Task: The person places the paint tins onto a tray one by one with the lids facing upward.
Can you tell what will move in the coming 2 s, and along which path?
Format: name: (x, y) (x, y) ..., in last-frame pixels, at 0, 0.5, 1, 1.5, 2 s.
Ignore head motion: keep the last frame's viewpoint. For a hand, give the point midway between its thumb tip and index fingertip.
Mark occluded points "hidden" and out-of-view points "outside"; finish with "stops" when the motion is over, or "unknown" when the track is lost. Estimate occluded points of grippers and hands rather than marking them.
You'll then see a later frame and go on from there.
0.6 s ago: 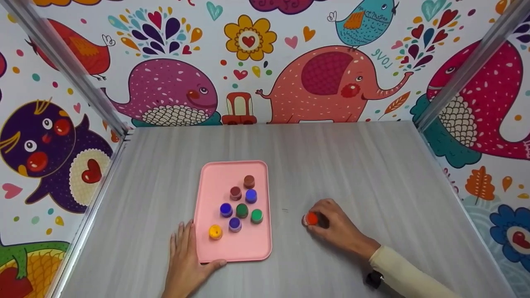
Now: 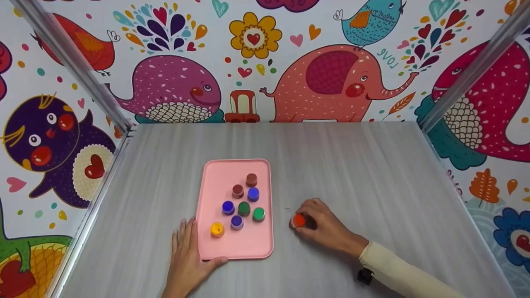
small paint tin with orange-red lid: (299, 221) (283, 225) (269, 228) (257, 233) (252, 233)
right hand: (294, 228) (279, 232) (266, 234) (254, 238) (248, 237)

